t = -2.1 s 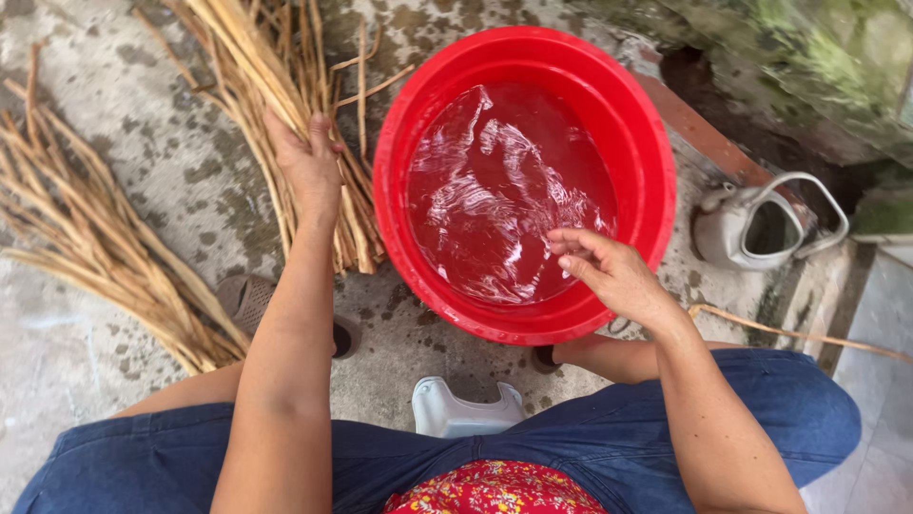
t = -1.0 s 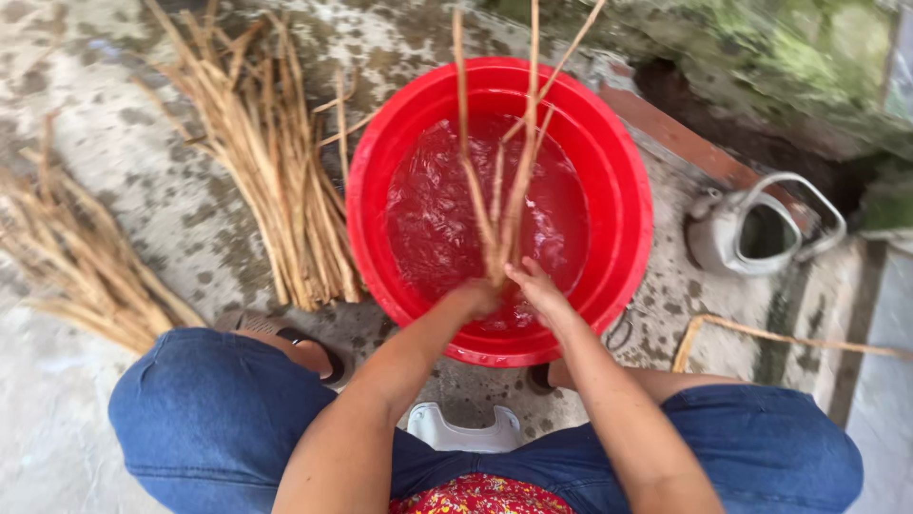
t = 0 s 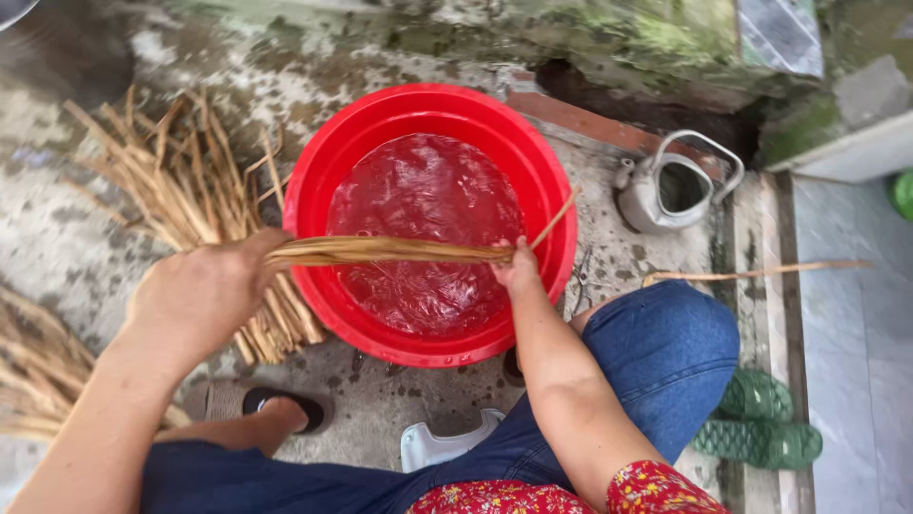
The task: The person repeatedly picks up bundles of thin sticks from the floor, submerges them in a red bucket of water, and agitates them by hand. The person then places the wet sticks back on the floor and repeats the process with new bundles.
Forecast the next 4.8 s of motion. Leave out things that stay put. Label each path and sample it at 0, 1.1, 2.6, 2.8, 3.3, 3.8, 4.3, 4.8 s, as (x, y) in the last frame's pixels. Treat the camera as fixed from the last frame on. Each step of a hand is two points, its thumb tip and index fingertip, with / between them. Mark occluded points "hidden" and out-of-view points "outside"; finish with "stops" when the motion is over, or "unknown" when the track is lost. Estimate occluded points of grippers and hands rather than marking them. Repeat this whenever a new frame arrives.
bundle of thin tan sticks: (382, 250) (386, 247) (344, 213) (378, 216) (418, 288) (297, 199) (419, 259) (419, 277)
left hand: (273, 269)/(272, 239) (284, 265)/(281, 249) (251, 289)/(258, 250) (347, 305)/(354, 277) (343, 337)/(370, 296) (202, 241)/(201, 238) (365, 326)/(389, 282) (321, 322)/(332, 296)
right hand: (524, 236)/(511, 240) (518, 227)/(500, 234) (468, 218)/(466, 223) (350, 261)/(361, 240) (502, 228)/(494, 223) (450, 219)/(461, 217) (413, 218)/(407, 217) (529, 227)/(508, 224)

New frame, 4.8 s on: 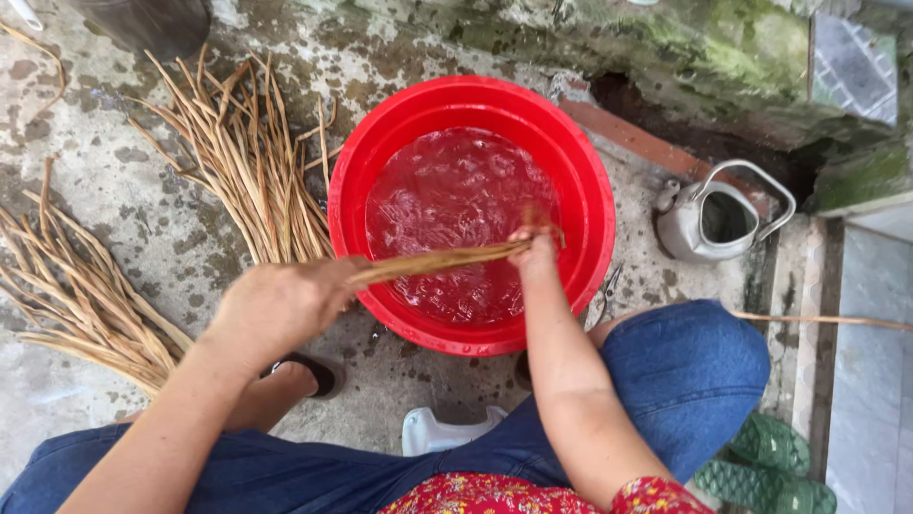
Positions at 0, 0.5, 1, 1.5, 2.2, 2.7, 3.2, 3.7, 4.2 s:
bundle of thin tan sticks: (439, 260) (406, 190) (440, 232) (471, 244) (465, 230) (277, 286) outside (108, 333) hidden
left hand: (347, 286)/(360, 262) (345, 269)/(350, 257) (361, 257)/(365, 244) (399, 265)/(398, 258) (380, 250)/(377, 244) unknown
right hand: (552, 228)/(532, 222) (389, 229)/(397, 211) (527, 231)/(513, 233) (484, 274)/(480, 274) (469, 262)/(465, 259) (459, 257)/(452, 253) (452, 269)/(444, 266) (412, 289)/(413, 280) (369, 326)/(384, 291)

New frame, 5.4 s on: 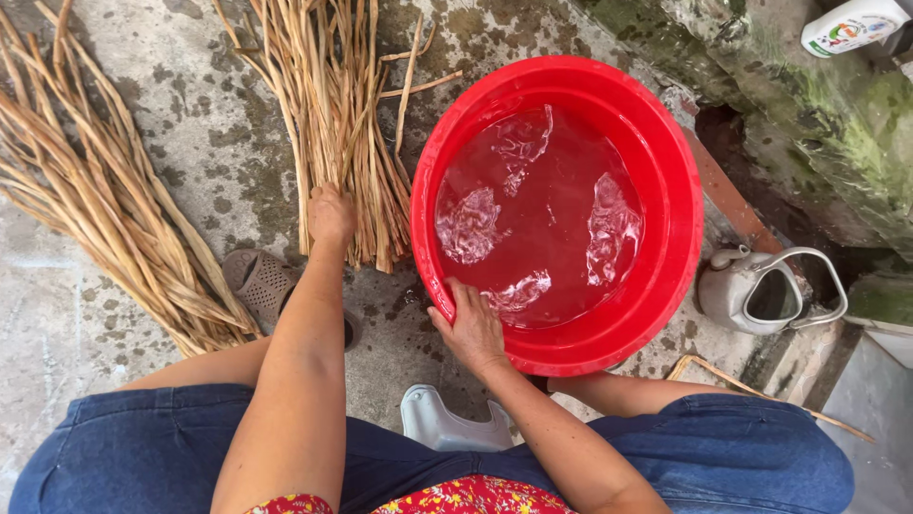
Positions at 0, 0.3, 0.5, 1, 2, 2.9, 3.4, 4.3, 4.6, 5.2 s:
bundle of thin tan sticks: hidden hidden (335, 113) (325, 106) (555, 131) (537, 168) (539, 165) (505, 258) (511, 177) (517, 278)
left hand: (344, 196)/(333, 195) (383, 200)/(345, 208) (372, 200)/(349, 207) (339, 210)/(324, 212) (520, 234)/(505, 220) (492, 253)/(481, 253) (475, 262)/(462, 272) (460, 265)/(470, 237) (436, 200)/(418, 178) (509, 297)/(515, 275)
right hand: (430, 310)/(452, 276) (432, 313)/(452, 280) (430, 312)/(450, 277) (424, 305)/(446, 271) (456, 289)/(455, 287) (495, 274)/(487, 270) (541, 275)/(538, 276) (588, 258)/(578, 255) (562, 238)/(549, 242) (566, 236)/(561, 233)

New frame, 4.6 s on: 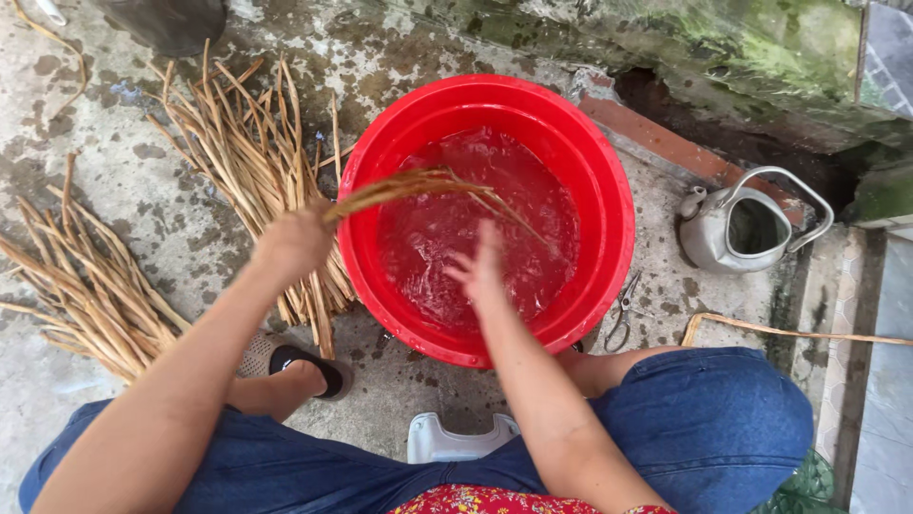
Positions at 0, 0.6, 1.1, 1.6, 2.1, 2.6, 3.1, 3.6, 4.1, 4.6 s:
bundle of thin tan sticks: (399, 186) (455, 271) (350, 161) (426, 231) (440, 292) (433, 210) (459, 291) (369, 143) (466, 265) (498, 234)
left hand: (336, 222)/(325, 211) (396, 279)/(405, 260) (277, 191)/(264, 182) (398, 314)/(398, 301) (332, 322)/(364, 289) (378, 269)/(368, 257) (374, 327)/(398, 302) (295, 218)/(293, 192) (388, 292)/(415, 269) (431, 257)/(426, 255)
right hand: (490, 224)/(495, 233) (518, 224)/(511, 223) (554, 249)/(543, 253) (407, 261)/(409, 252) (531, 260)/(525, 259) (409, 234)/(421, 226) (518, 242)/(507, 239) (522, 215)/(526, 224) (518, 236)/(510, 237) (463, 261)/(465, 258)

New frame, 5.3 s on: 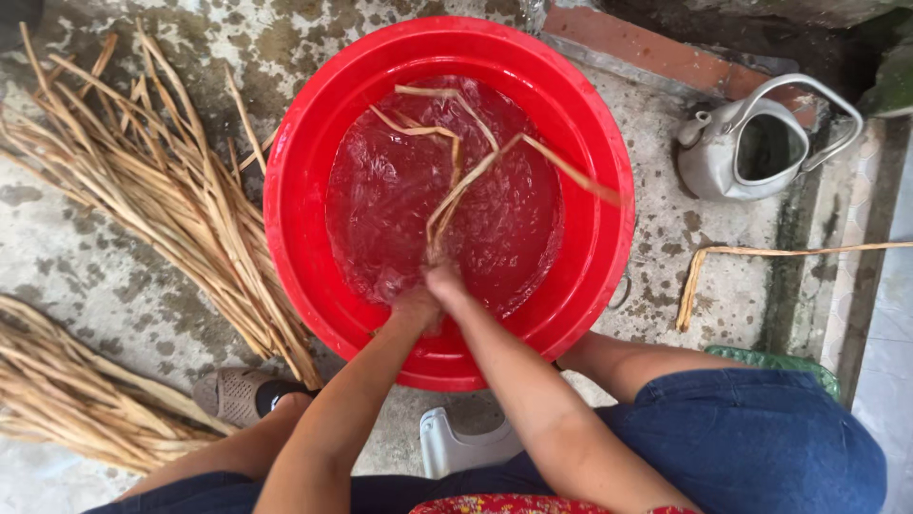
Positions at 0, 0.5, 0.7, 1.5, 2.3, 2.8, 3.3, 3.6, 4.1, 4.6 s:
bundle of thin tan sticks: (449, 200) (424, 253) (313, 178) outside (35, 391) hidden hidden hidden hidden hidden
bundle of thin tan sticks: hidden hidden hidden hidden hidden hidden hidden hidden (150, 222) (191, 217)
left hand: (440, 301)/(430, 275) (358, 311)/(352, 295) (113, 339)/(145, 311) outside (176, 421)/(156, 440) outside (242, 268)/(213, 252) (274, 286)/(243, 278) (221, 288)/(222, 282) (266, 284)/(254, 296)
right hand: (423, 261)/(429, 253) (498, 201)/(494, 200) (532, 177)/(516, 184) (336, 357)/(339, 320) (349, 351)/(352, 318) (340, 359)/(345, 323) (347, 360)/(351, 325) (349, 363)/(351, 327) (348, 366)/(350, 330) (346, 370)/(351, 331)

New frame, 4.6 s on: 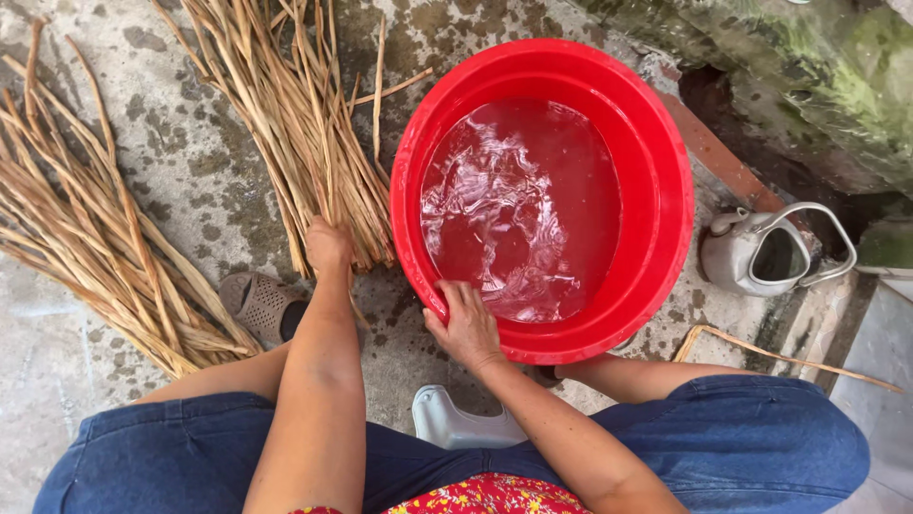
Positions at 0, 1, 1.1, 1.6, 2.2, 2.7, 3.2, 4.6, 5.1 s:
bundle of thin tan sticks: (317, 136) (433, 148) (425, 139) (441, 153) (459, 170) (488, 257) (497, 169) (465, 150) (487, 189)
left hand: (347, 220)/(329, 227) (455, 250)/(451, 239) (448, 249)/(431, 255) unknown
right hand: (428, 310)/(443, 279) (422, 292)/(425, 283) (414, 288)/(419, 278) (397, 261)/(390, 251) (410, 222)/(422, 207) (522, 212)/(515, 214) (590, 232)/(572, 238) (577, 221)/(554, 227) (450, 197)/(454, 191)

